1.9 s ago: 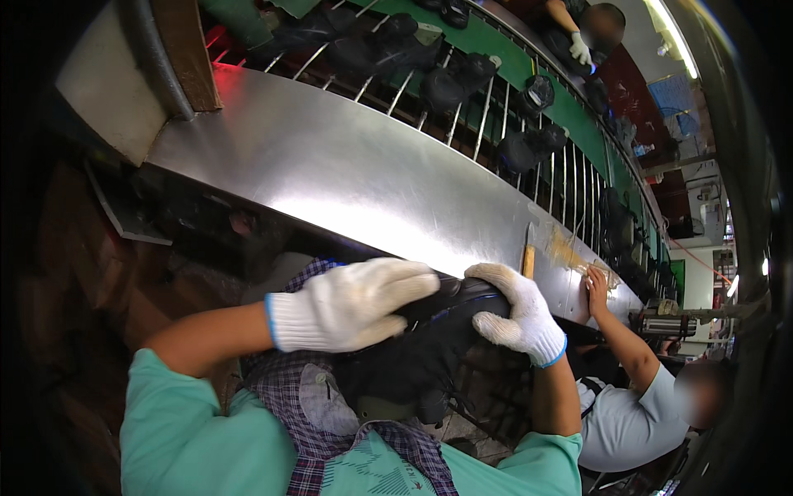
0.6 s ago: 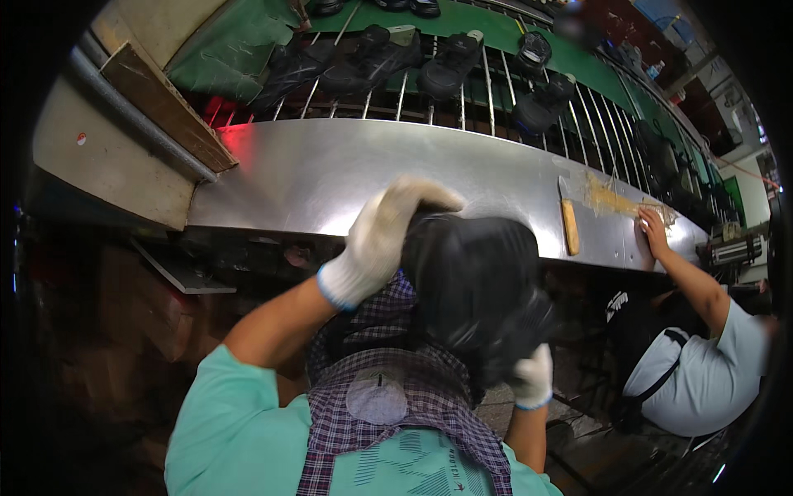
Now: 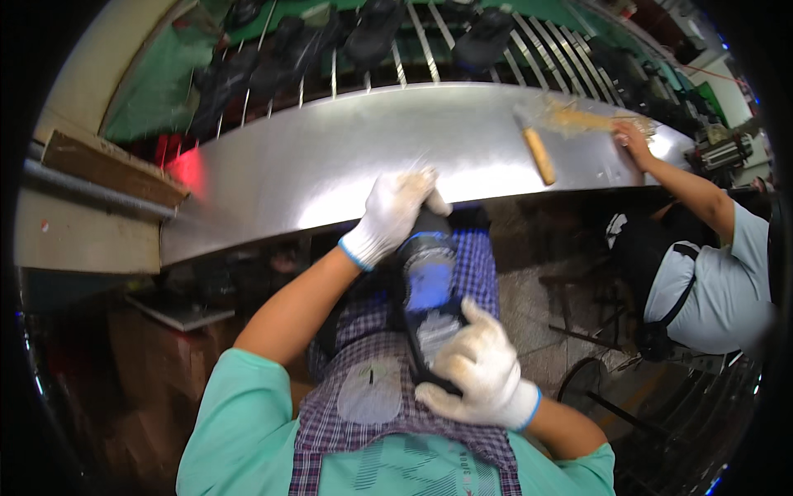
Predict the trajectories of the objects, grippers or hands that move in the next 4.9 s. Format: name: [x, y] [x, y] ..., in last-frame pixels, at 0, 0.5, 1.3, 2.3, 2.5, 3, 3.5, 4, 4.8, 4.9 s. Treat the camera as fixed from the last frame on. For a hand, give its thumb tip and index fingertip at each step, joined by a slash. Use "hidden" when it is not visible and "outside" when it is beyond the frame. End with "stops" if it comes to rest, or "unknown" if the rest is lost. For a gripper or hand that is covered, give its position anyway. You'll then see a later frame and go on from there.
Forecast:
black sneaker with blue heel insert: [431, 298] [427, 286] [444, 304] [461, 182] [472, 97] [479, 176] [378, 150] [384, 158] [392, 164] [394, 168]
knife with wooden handle: [535, 146] [535, 146] [535, 146] [535, 146] [535, 146] [535, 146] [535, 146] [535, 146] [435, 177] [453, 156]
left hand: [428, 171]/[439, 206] [418, 343]/[413, 301] [437, 308]/[414, 272] [426, 248]/[389, 97] [461, 146]/[408, 50] [523, 218]/[539, 180] [417, 193]/[431, 157] [434, 206]/[450, 176] [399, 124]/[403, 108] [402, 129]/[404, 111]
right hand: [422, 389]/[442, 371] [422, 373]/[431, 307] [454, 334]/[464, 293] [497, 160]/[481, 107] [525, 82]/[535, 40] [559, 170]/[567, 146] [454, 129]/[454, 114] [484, 138]/[476, 129] [444, 189]/[444, 170] [448, 173]/[460, 161]

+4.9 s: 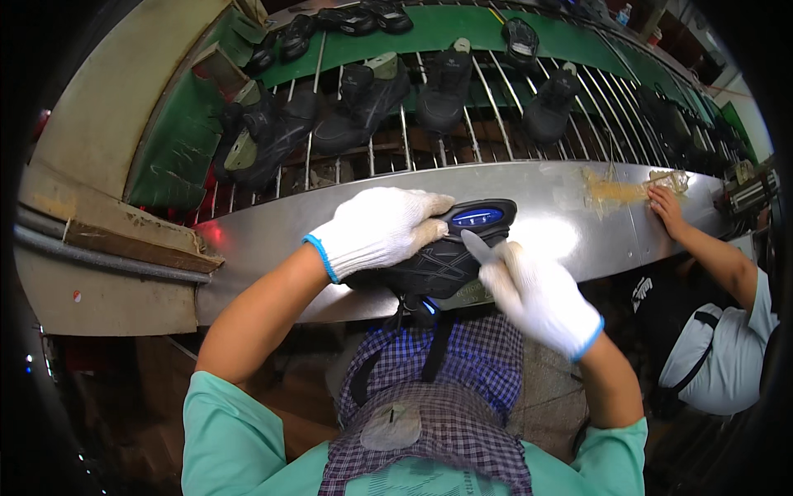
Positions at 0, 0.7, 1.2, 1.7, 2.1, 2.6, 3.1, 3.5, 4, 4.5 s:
black sneaker with blue heel insert: [431, 254] [440, 245] [402, 260] [434, 257] [428, 264] [413, 256] [413, 256] [392, 266] [352, 205] [252, 203]
knife with wooden handle: [489, 258] [490, 329] [421, 330] [385, 319] [377, 333] [407, 282] [450, 252] [569, 224] [557, 204] [557, 204]
left hand: [440, 231]/[443, 203] [450, 246]/[440, 188] [336, 270]/[308, 241] [381, 314]/[382, 228] [381, 313]/[378, 238] [375, 314]/[366, 232] [372, 316]/[367, 235] [338, 333]/[289, 288] [350, 272]/[284, 199] [202, 214]/[184, 195]
right hand: [484, 279]/[497, 263] [468, 298]/[473, 289] [393, 328]/[402, 274] [389, 311]/[368, 323] [373, 352]/[369, 361] [411, 301]/[441, 292] [451, 270]/[478, 265] [573, 246]/[588, 220] [352, 159]/[376, 88] [309, 263]/[339, 194]

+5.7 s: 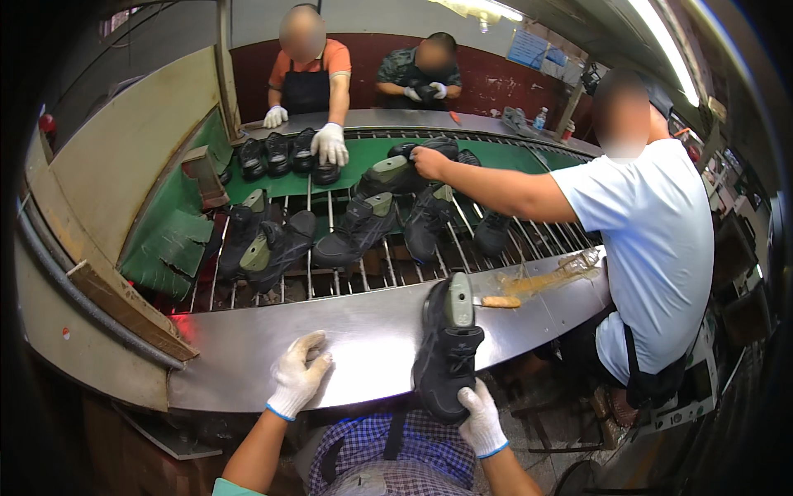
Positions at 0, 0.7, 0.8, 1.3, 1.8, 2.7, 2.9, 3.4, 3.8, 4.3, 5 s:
black sneaker with blue heel insert: [447, 347] [554, 226] [571, 211] [575, 210] [575, 210] [575, 210] [575, 210] [575, 210] [575, 210] hidden hidden
black rubber sole: [327, 161] [327, 161] [327, 161] [346, 161] [284, 260] [242, 353] stops
black rubber sole: [468, 161] [468, 161] [468, 161] [466, 167] [382, 295] [367, 310] [367, 310] [359, 311] [380, 324] [384, 386] [396, 402]
black shoe upper on green last: [493, 231] [493, 231] [493, 231] [493, 231] [493, 231] [503, 237] [448, 390] [479, 390] [492, 354] [485, 368] [484, 382]
left hand: [328, 356]/[320, 334] [312, 252]/[307, 224] [323, 214]/[321, 189] [339, 187]/[338, 169] [277, 336]/[269, 291] [387, 287]/[433, 316] [445, 397]/[441, 353] [369, 258]/[342, 250] [364, 255]/[373, 254] [370, 349]/[375, 330] [393, 381]/[393, 350]
right hand: [461, 388]/[457, 373] [560, 233]/[552, 234] [568, 227]/[587, 225] [471, 199]/[468, 176] [384, 361]/[372, 340] [535, 242]/[520, 222] [506, 373]/[484, 327] [482, 378]/[445, 380] [500, 342]/[452, 336] [492, 361]/[443, 350] [491, 371]/[450, 363]

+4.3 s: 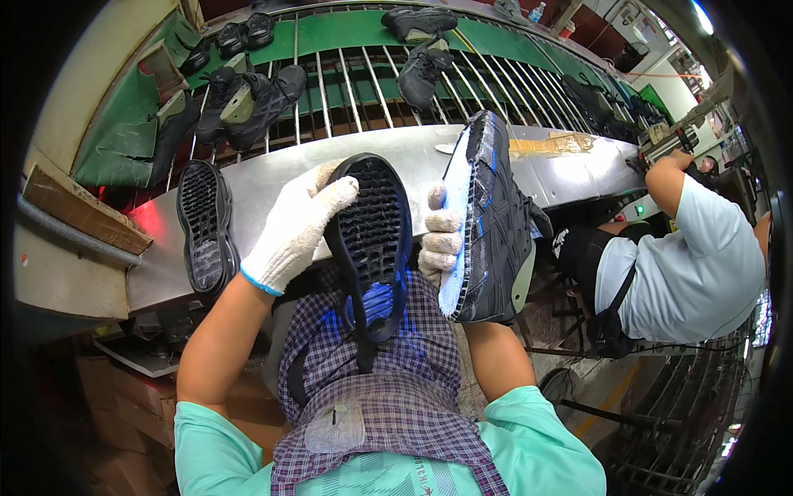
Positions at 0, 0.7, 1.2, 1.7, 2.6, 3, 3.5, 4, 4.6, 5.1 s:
black rubber sole: [370, 246] [385, 269] [388, 270] [369, 298] [392, 264] [391, 259] [395, 254] [383, 266] [357, 288] [348, 294]
black shoe upper on green last: [491, 223] [488, 243] [428, 346] [417, 336] [434, 335] [432, 324] hidden hidden [407, 338] [396, 337]
left hand: [351, 186]/[359, 170] [381, 233]/[380, 199] [405, 302]/[400, 228] [411, 330]/[406, 242] [403, 225]/[401, 204] [402, 250]/[399, 210] [411, 233]/[403, 211] [398, 302]/[385, 226] [385, 333]/[380, 244] [376, 324]/[375, 250]
right hand: [502, 208]/[443, 189] [499, 226]/[450, 212] [440, 312]/[410, 312] [443, 305]/[408, 305] [438, 303]/[403, 302] [434, 300]/[399, 299] unknown

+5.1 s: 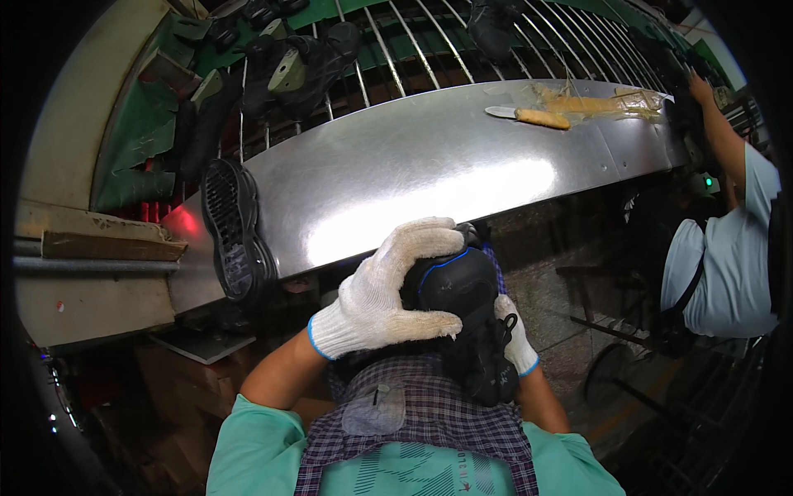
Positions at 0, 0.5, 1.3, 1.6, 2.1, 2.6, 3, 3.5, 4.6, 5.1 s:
black rubber sole: [418, 283] [404, 201] [318, 282] [315, 260] [315, 268] [320, 262] [359, 253] [375, 250] [383, 286] [392, 294]
black shoe upper on green last: [468, 322] [398, 306] [314, 355] [317, 347] [304, 336] [310, 339] [398, 320] [412, 340] [404, 345] [395, 356]
left hand: [454, 330]/[452, 241] [391, 296]/[351, 178] [279, 333]/[276, 249] [267, 320]/[274, 241] [255, 311]/[264, 246] [272, 301]/[281, 235] [341, 228]/[353, 204] [365, 264]/[346, 231] [368, 341]/[352, 286] [377, 330]/[392, 265]
right hand: [495, 294]/[463, 285] [419, 302]/[427, 261] [378, 328]/[345, 268] [356, 279]/[335, 230] [359, 319]/[305, 262] [353, 352]/[331, 282] [381, 280]/[368, 162] [433, 249]/[425, 180] [437, 295]/[430, 225] [430, 304]/[419, 234]

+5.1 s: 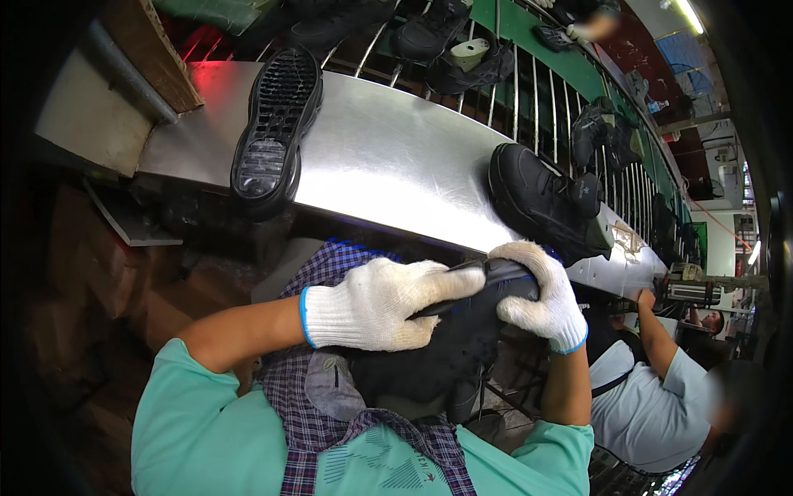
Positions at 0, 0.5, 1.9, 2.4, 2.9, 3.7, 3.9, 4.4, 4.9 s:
black rubber sole: [452, 291] [437, 311] [443, 359] [447, 343] [443, 347] [597, 155] [568, 159] [606, 143] [428, 168]
black shoe upper on green last: [428, 347] [402, 354] [446, 282] [439, 288] [434, 302] [546, 189] [547, 208] [554, 156] [413, 212]
black sneaker with blue heel insert: [545, 205] [545, 205] [545, 205] [545, 205] [545, 205] [545, 205] [545, 205] [545, 205] [546, 225]
left hand: [419, 317]/[468, 268] [305, 218]/[358, 218] [422, 370]/[439, 333] [435, 362]/[430, 320] [429, 350]/[425, 262] [533, 250]/[561, 147] [544, 269]/[588, 197] [532, 205]/[558, 111] [363, 215]/[312, 191]
right hand: [492, 315]/[495, 255] [515, 426]/[569, 364] [433, 392]/[462, 339] [453, 371]/[461, 320] [448, 364]/[446, 282] [589, 192]/[621, 158] [597, 204]/[608, 169] [609, 135]/[582, 131] [581, 280]/[582, 284]

